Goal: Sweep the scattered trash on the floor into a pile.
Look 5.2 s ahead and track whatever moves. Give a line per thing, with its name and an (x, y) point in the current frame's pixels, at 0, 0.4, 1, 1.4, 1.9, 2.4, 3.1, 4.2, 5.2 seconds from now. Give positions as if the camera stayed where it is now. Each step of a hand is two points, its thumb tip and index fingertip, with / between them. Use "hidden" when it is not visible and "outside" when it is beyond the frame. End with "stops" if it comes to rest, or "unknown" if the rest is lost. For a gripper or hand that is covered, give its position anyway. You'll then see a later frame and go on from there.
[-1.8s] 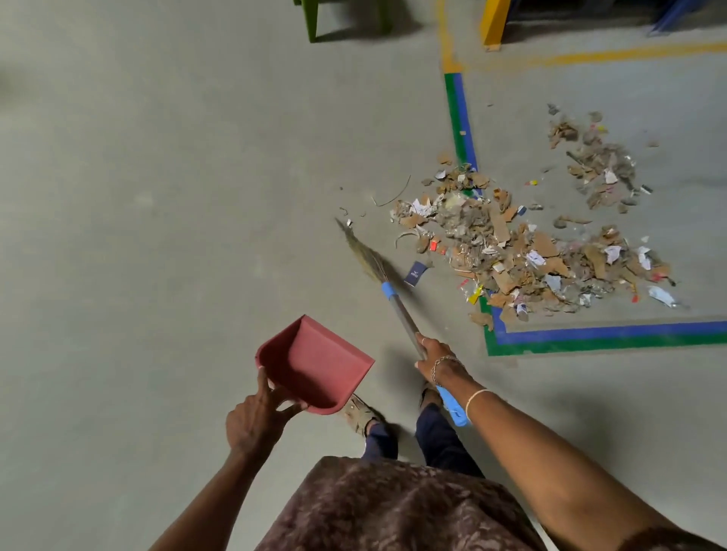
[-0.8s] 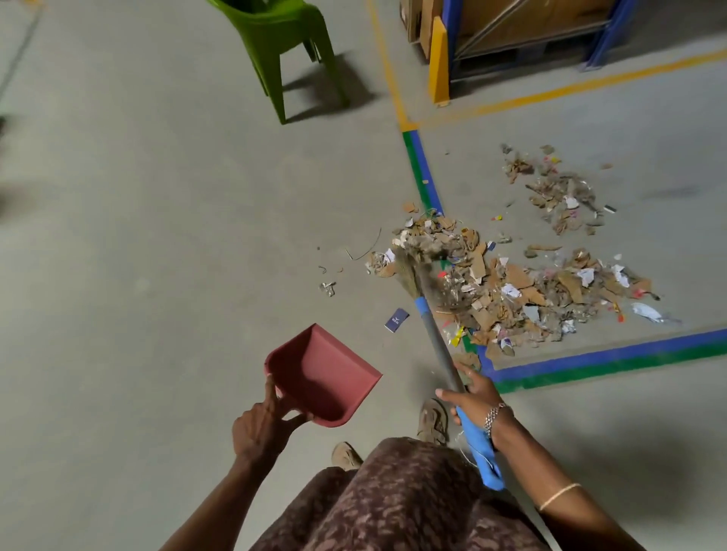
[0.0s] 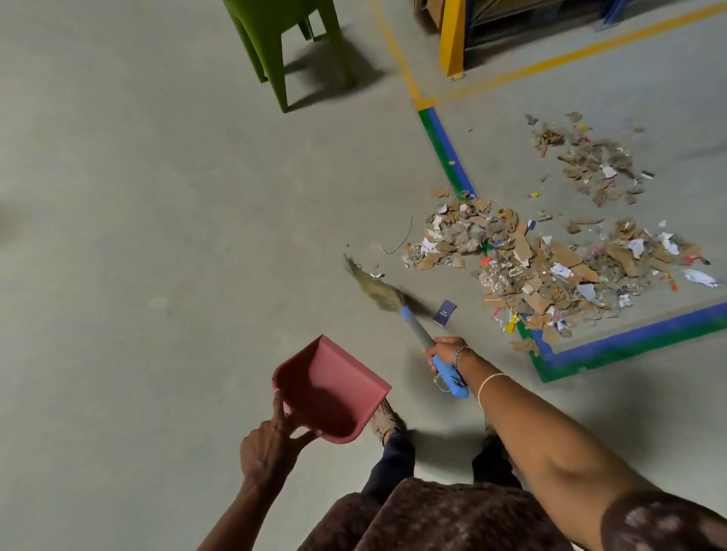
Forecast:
red plastic dustpan: (331, 389) (321, 350) (346, 334) (374, 356) (450, 354) (521, 390) (646, 500) outside outside
grass broom with blue and grey handle: (411, 320) (475, 302) (479, 349) (504, 367) (619, 316) (645, 401) outside outside outside
pile of cardboard and paper scraps: (540, 259) (538, 254) (543, 249) (575, 260) (633, 258) (674, 275) outside outside outside
left hand: (322, 430)/(276, 385) (306, 384)/(272, 338) (333, 364)/(307, 317) (361, 382)/(332, 331) (442, 389)/(398, 335) (516, 425)/(466, 372) outside/(581, 503) outside outside
right hand: (428, 360)/(431, 357) (471, 350)/(480, 336) (500, 407)/(501, 379) (522, 422)/(526, 421) (623, 362)/(624, 349) (709, 456)/(690, 429) outside outside outside

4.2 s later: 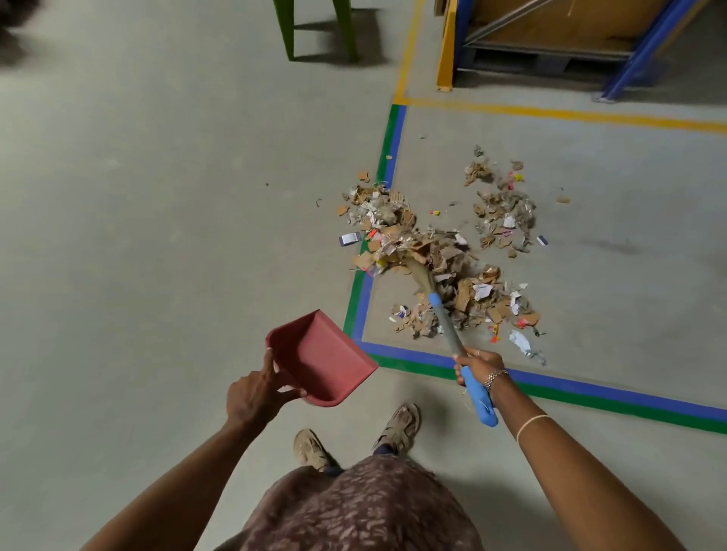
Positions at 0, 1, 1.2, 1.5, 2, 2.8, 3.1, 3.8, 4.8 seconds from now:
red plastic dustpan: (320, 358) (354, 373) (362, 380) (379, 402) (466, 487) (589, 465) (621, 492) outside outside
grass broom with blue and grey handle: (444, 320) (467, 328) (483, 315) (508, 362) (563, 430) (659, 366) (689, 423) outside outside
pile of cardboard and paper scraps: (437, 259) (452, 256) (452, 257) (467, 292) (515, 314) (580, 288) (583, 299) (697, 349) (701, 280)
left hand: (306, 391)/(272, 347) (343, 404)/(306, 359) (352, 416)/(313, 373) (374, 439)/(327, 398) (478, 535)/(413, 507) (612, 510)/(538, 487) (651, 541)/(570, 518) outside outside
right hand: (456, 364)/(459, 356) (485, 373)/(485, 367) (503, 360)/(506, 348) (553, 406)/(544, 384) (615, 467)/(614, 453) outside/(711, 381) outside outside outside

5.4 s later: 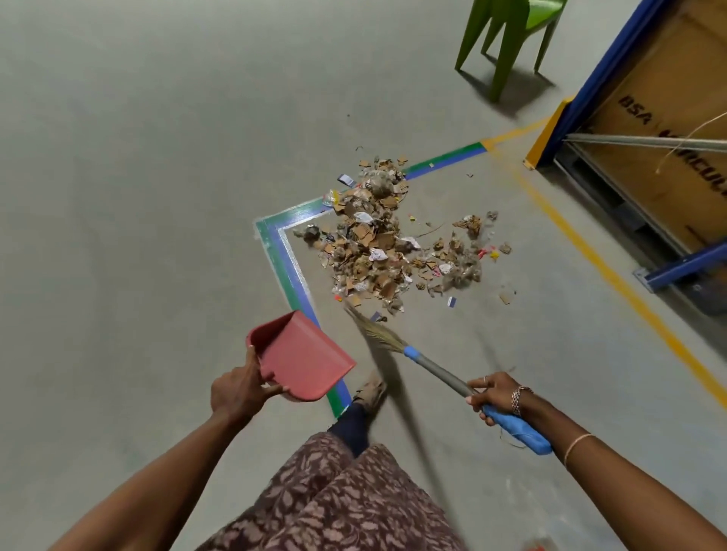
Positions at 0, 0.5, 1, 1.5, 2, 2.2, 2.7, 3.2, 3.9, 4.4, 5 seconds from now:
red plastic dustpan: (300, 357) (363, 353) (414, 352) (466, 350) (501, 357) (504, 349) (517, 350) (541, 347) (577, 358) (649, 408) (664, 359)
grass broom with blue and grey handle: (434, 369) (477, 336) (525, 298) (502, 292) (527, 291) (492, 287) (522, 265) (560, 283) (605, 268) (651, 297) (686, 268)
pile of cardboard and paper scraps: (375, 241) (406, 229) (434, 224) (472, 207) (487, 195) (478, 199) (476, 200) (478, 201) (531, 215) (564, 234) (583, 211)
left hand: (289, 387)/(252, 348) (359, 381)/(317, 351) (418, 378)/(364, 354) (487, 376)/(423, 375) (525, 381)/(462, 386) (530, 373)/(464, 379) (538, 373)/(479, 371) (565, 370)/(501, 370) (600, 382)/(544, 383) (685, 431)/(631, 451) (692, 380)/(637, 389)
right hand: (473, 409)/(470, 398) (508, 375)/(506, 362) (567, 333)/(557, 319) (539, 315)/(530, 313) (566, 311)/(548, 299) (526, 306)/(519, 304) (568, 286)/(550, 275) (602, 292)/(593, 291) (651, 275)/(628, 268) (683, 290)/(683, 289) outside/(710, 261)

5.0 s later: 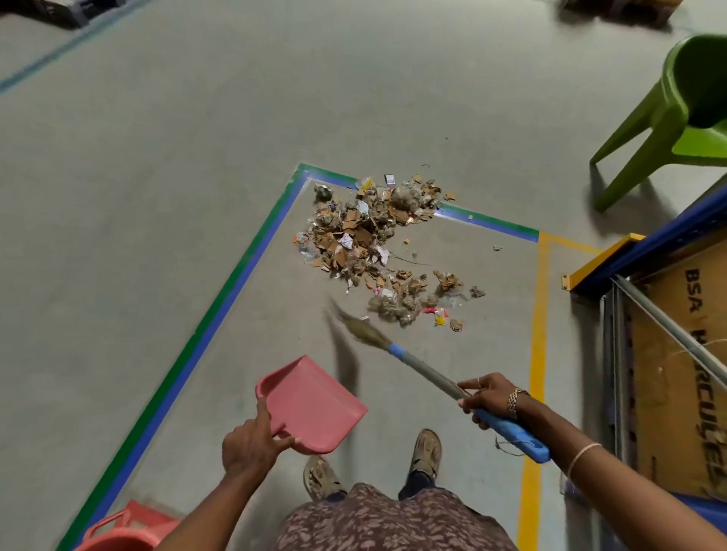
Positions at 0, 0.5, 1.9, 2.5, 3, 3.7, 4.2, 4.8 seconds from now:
red plastic dustpan: (310, 404) (361, 392) (313, 349) (256, 340) (277, 323) (318, 281) (300, 258) (283, 237)
grass broom with blue and grey handle: (427, 371) (451, 308) (430, 415) (344, 326) (390, 316) (414, 320) (350, 271) (387, 294)
pile of cardboard and paper scraps: (363, 236) (401, 221) (359, 229) (328, 220) (325, 208) (363, 197) (343, 172) (336, 178)
left hand: (300, 433)/(259, 395) (359, 424)/(309, 389) (290, 375)/(276, 321) (233, 365)/(221, 314) (255, 340)/(243, 292) (297, 294)/(288, 253) (280, 266)/(284, 225) (260, 243)/(267, 207)
right hand: (464, 408)/(461, 390) (473, 338)/(471, 332) (398, 434)/(405, 440) (330, 360)/(337, 356) (384, 367)/(400, 356) (401, 350)/(402, 348) (345, 310)/(357, 296) (349, 316)/(367, 320)

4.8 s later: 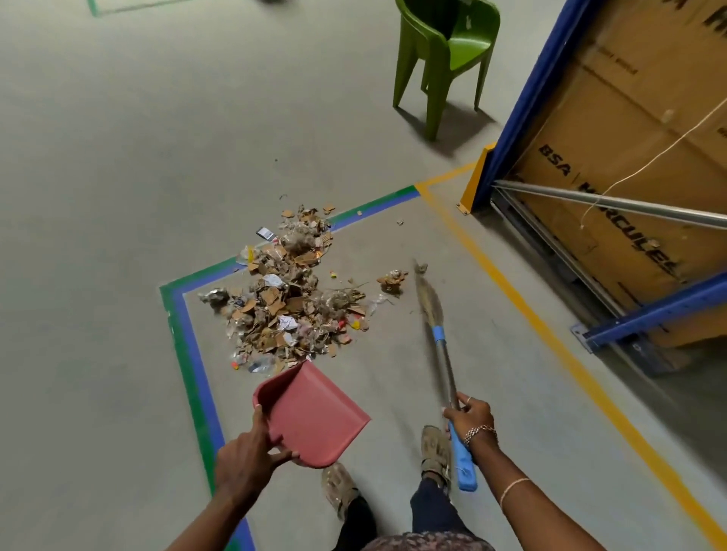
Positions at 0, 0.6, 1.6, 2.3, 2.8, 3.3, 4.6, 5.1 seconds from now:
red plastic dustpan: (310, 414) (300, 409) (384, 361) (398, 324) (369, 295) (352, 271) (397, 265) (395, 247)
grass broom with blue and grey handle: (445, 364) (416, 384) (494, 359) (508, 281) (450, 280) (426, 238) (438, 200) (444, 171)
pile of cardboard and paper scraps: (287, 299) (284, 301) (335, 276) (353, 251) (331, 235) (315, 224) (348, 203) (338, 207)
left hand: (300, 449)/(257, 399) (291, 442)/(250, 399) (381, 390)/(337, 347) (399, 351)/(349, 315) (371, 315)/(326, 291) (356, 289)/(308, 276) (411, 276)/(367, 287) (408, 256)/(366, 270)
right hand: (444, 418)/(452, 403) (444, 434)/(442, 411) (506, 401)/(506, 400) (525, 323)/(521, 314) (474, 309)/(469, 305) (461, 264)/(452, 254) (471, 213)/(460, 209) (468, 188)/(463, 186)

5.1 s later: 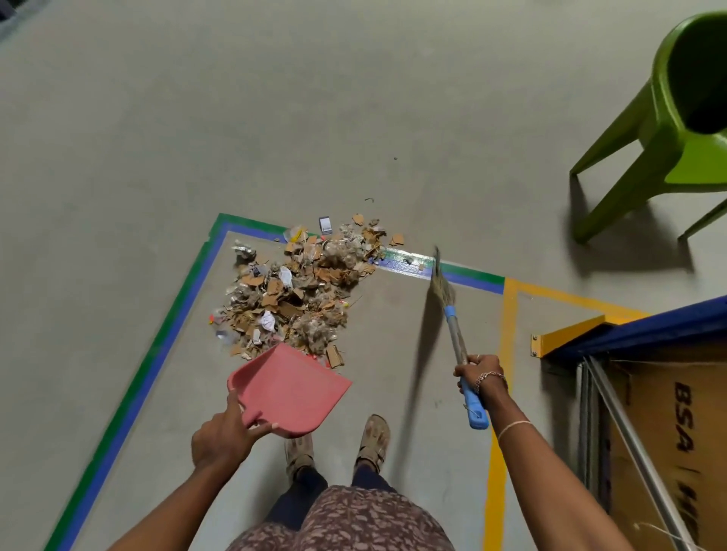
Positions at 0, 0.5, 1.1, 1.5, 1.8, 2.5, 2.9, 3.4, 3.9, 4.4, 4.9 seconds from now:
red plastic dustpan: (289, 389) (287, 351) (336, 296) (334, 260) (342, 255) (369, 227) (391, 230) (391, 219) (400, 218) (398, 242) (395, 239)
grass broom with blue and grey handle: (456, 334) (395, 331) (480, 272) (446, 247) (433, 233) (455, 170) (428, 182) (460, 173) (479, 155) (460, 173) (415, 148)
pile of cardboard and paper scraps: (295, 290) (300, 278) (305, 256) (315, 230) (311, 218) (335, 205) (348, 192) (347, 190) (353, 195) (359, 184) (348, 200)
left hand: (276, 418)/(233, 390) (279, 369)/(231, 334) (335, 318)/(300, 299) (334, 274)/(293, 264) (344, 268)/(302, 263) (379, 240)/(334, 244) (405, 239)/(359, 251) (407, 230)/(362, 242) (415, 230)/(370, 240) (414, 253)/(372, 266) (415, 251)/(373, 270)
right hand: (458, 380)/(463, 370) (424, 385)/(424, 358) (484, 310)/(487, 303) (466, 281)/(466, 276) (468, 259)/(460, 253) (483, 193)/(480, 191) (469, 195)/(463, 196) (513, 180)/(494, 177) (504, 179)/(504, 176) (500, 188)/(498, 187) (443, 165)/(440, 162)

